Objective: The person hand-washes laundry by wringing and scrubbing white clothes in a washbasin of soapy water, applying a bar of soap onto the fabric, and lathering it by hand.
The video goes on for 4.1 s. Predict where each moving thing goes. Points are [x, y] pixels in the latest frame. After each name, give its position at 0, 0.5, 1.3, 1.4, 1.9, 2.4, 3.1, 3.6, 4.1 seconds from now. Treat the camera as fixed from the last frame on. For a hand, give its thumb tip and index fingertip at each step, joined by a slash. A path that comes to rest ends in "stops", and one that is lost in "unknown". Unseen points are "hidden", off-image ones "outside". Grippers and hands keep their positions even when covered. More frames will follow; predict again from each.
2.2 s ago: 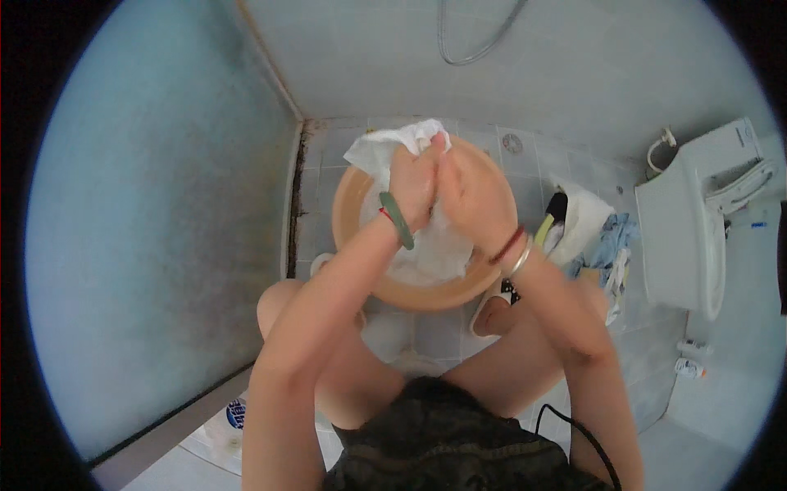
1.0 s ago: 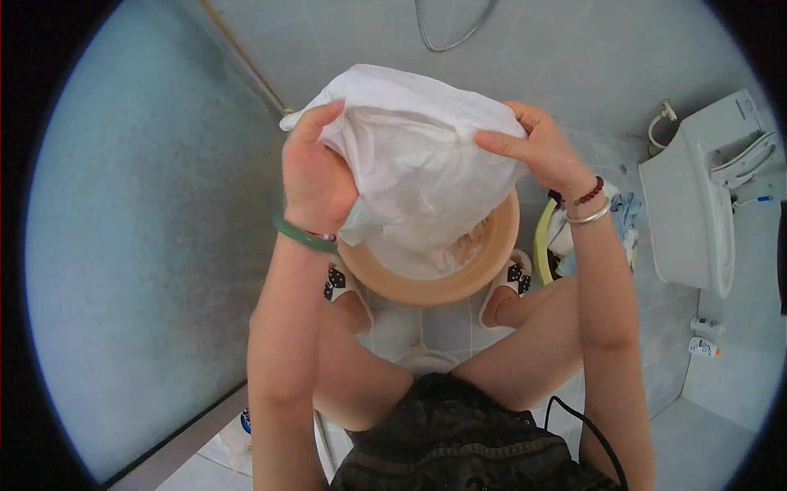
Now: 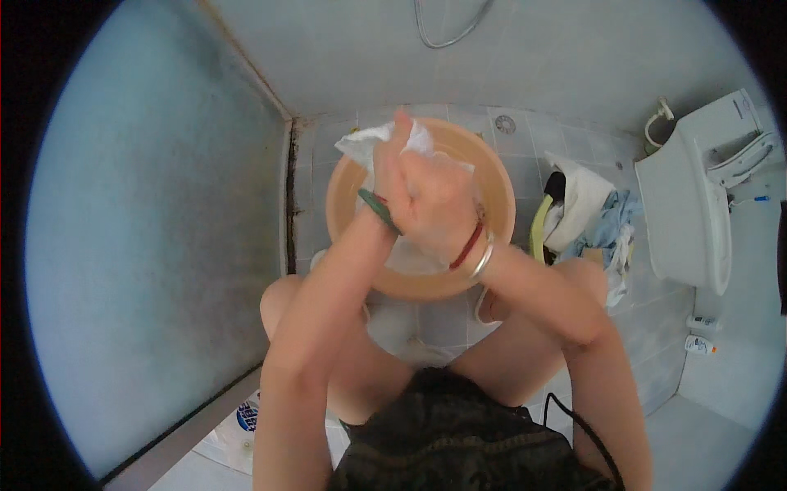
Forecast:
white garment: [387, 160] [447, 220] [457, 186] [438, 227] [400, 155] [446, 153] [423, 216] [439, 167] [408, 153]
left hand: [394, 130]/[419, 141] [444, 123]/[470, 132] [439, 120]/[465, 130] [421, 124]/[446, 134] [420, 133]/[439, 142] [397, 81]/[426, 88] [428, 148]/[455, 150] [422, 157]/[444, 123] [279, 124]/[312, 89]
right hand: [395, 165]/[404, 178] [448, 127]/[456, 144] [464, 95]/[469, 112] [444, 121]/[445, 137] [414, 156]/[426, 170] [499, 67]/[472, 85] [429, 129]/[434, 116] [471, 130]/[469, 116] [525, 123]/[517, 126]

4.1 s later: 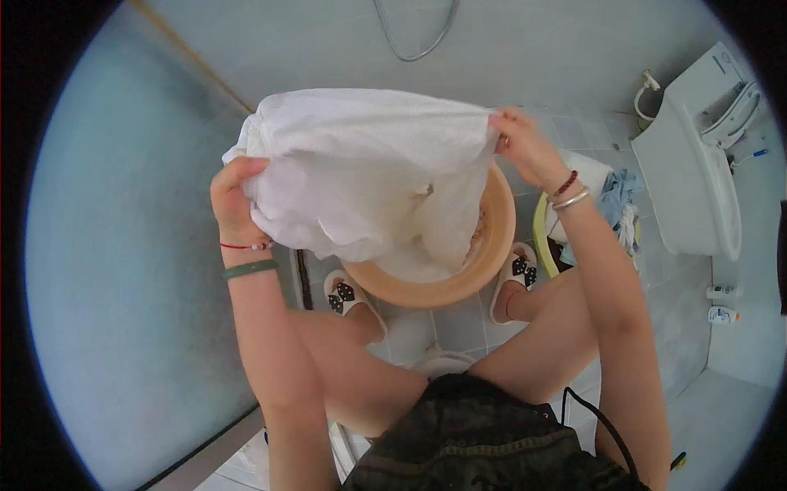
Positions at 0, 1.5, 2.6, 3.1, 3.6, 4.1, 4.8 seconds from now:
white garment: [375, 172] [428, 172] [408, 171] [418, 162] [420, 176] [400, 179] [392, 201]
left hand: [250, 169]/[275, 130] [372, 177]/[352, 174] [326, 110]/[349, 100] [371, 126]/[370, 132] [392, 143]/[380, 137] [336, 123]/[351, 115] [346, 129]/[355, 138]
right hand: [488, 118]/[481, 123] [468, 63]/[468, 69] [435, 128]/[430, 122] [443, 98]/[441, 94] [442, 99]/[444, 94] [466, 145]/[487, 142] [440, 157]/[426, 147]

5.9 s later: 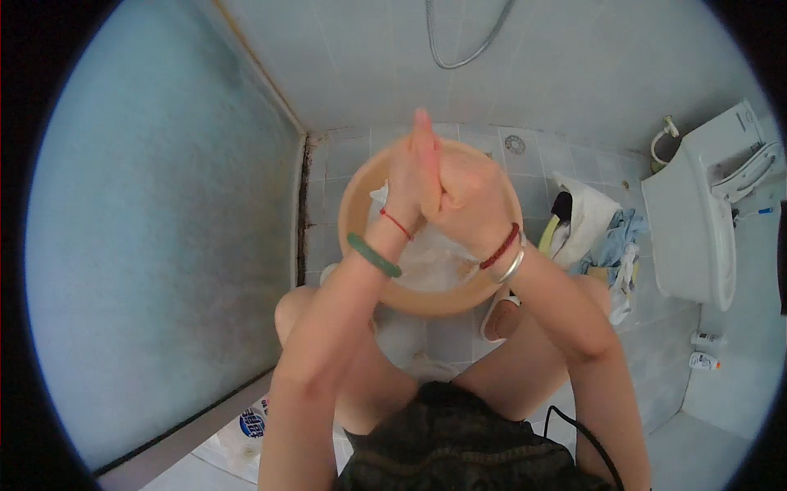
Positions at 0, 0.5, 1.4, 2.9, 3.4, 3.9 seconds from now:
white garment: [428, 252] [442, 241] [428, 252] [470, 197] [443, 175] [462, 159]
left hand: [425, 119]/[446, 157] [427, 124]/[456, 140] [431, 127]/[453, 158] [449, 180]/[468, 165] [429, 143]/[443, 95] [384, 135]/[397, 88]
right hand: [425, 154]/[426, 153] [449, 137]/[457, 162] [428, 155]/[439, 163] [530, 70]/[525, 109] [487, 126]/[483, 152] [549, 83]/[536, 90]

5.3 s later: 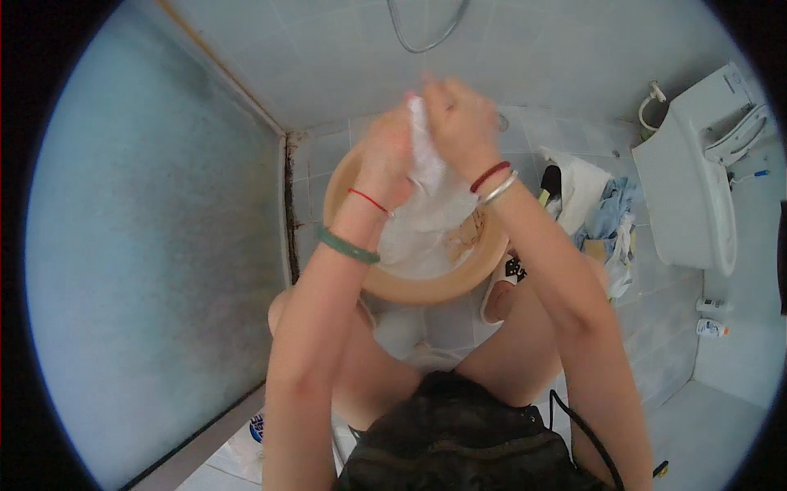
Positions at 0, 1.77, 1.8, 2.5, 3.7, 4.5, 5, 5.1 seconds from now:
white garment: [424, 196] [410, 236] [412, 232] [469, 162] [423, 174] [442, 177] [423, 212] [425, 218]
left hand: [408, 93]/[429, 116] [407, 124]/[400, 130] [408, 125]/[402, 132] [438, 163]/[435, 111] [344, 115]/[351, 113] [404, 145]/[392, 138] [409, 181]/[403, 179] [409, 187]/[404, 186]
right hand: [419, 103]/[428, 98] [355, 181]/[373, 181] [361, 166]/[379, 168] [495, 76]/[479, 59] [484, 108]/[481, 76] [470, 120]/[464, 131] [433, 177]/[440, 183] [434, 190]/[442, 191]

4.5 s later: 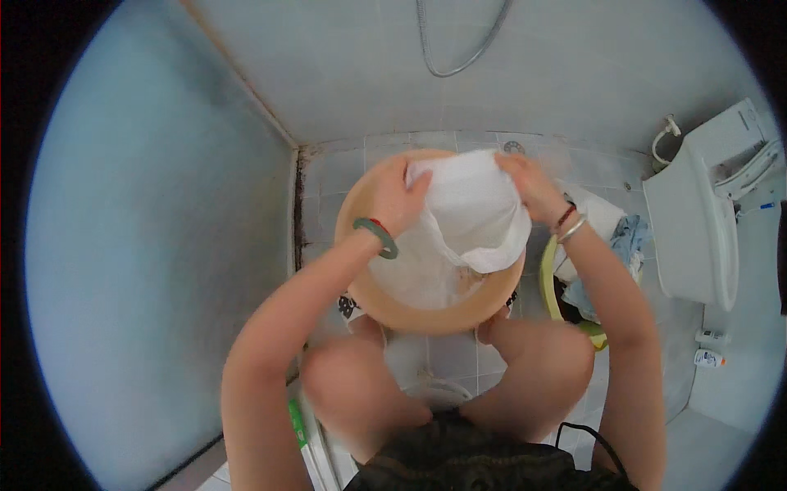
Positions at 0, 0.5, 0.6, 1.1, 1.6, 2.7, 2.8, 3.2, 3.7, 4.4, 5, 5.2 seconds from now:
white garment: [465, 215] [435, 239] [437, 244] [434, 227] [431, 237] [431, 221] [433, 220] [440, 246] [442, 219] [408, 213] [408, 219] [407, 212]
left hand: [429, 177]/[415, 167] [423, 206]/[417, 204] [423, 211]/[418, 210] [413, 207]/[411, 207] [430, 229]/[432, 218] [407, 197]/[416, 191] [414, 194]/[421, 189] [428, 214]/[424, 209] [418, 183]/[428, 191] [417, 212]/[436, 219] [417, 206]/[432, 210] [425, 205]/[439, 215]
right hand: [499, 157]/[491, 167] [448, 203]/[454, 210] [448, 216]/[455, 217] [462, 191]/[461, 197] [449, 218]/[445, 224] [448, 234]/[445, 225] [451, 223]/[451, 218] [452, 222]/[461, 220] [454, 186]/[457, 199] [419, 214]/[426, 225] [426, 199]/[432, 214] [422, 210]/[431, 221]

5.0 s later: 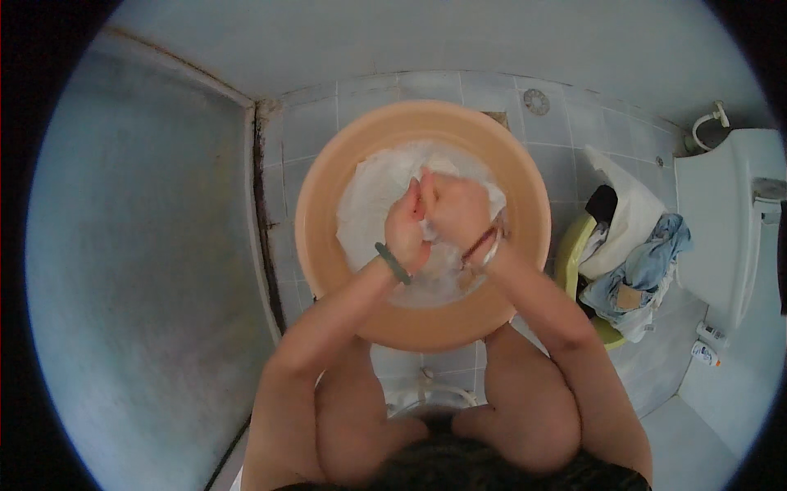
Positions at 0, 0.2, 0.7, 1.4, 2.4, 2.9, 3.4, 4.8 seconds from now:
white garment: [393, 209] [391, 203] [426, 200] [436, 210] [422, 222] [432, 210] [446, 201] [427, 217]
left hand: [407, 185]/[428, 191] [418, 189]/[438, 201] [410, 178]/[409, 211] [411, 186]/[402, 215] [413, 181]/[431, 198] [384, 158]/[391, 197] [443, 181]/[437, 183] [433, 212]/[446, 197]
right hand: [418, 186]/[427, 205] [412, 206]/[425, 219] [374, 255]/[392, 260] [391, 236]/[403, 232] [423, 204]/[434, 213] [469, 154]/[458, 177] [474, 167]/[470, 158] [447, 197]/[449, 194]

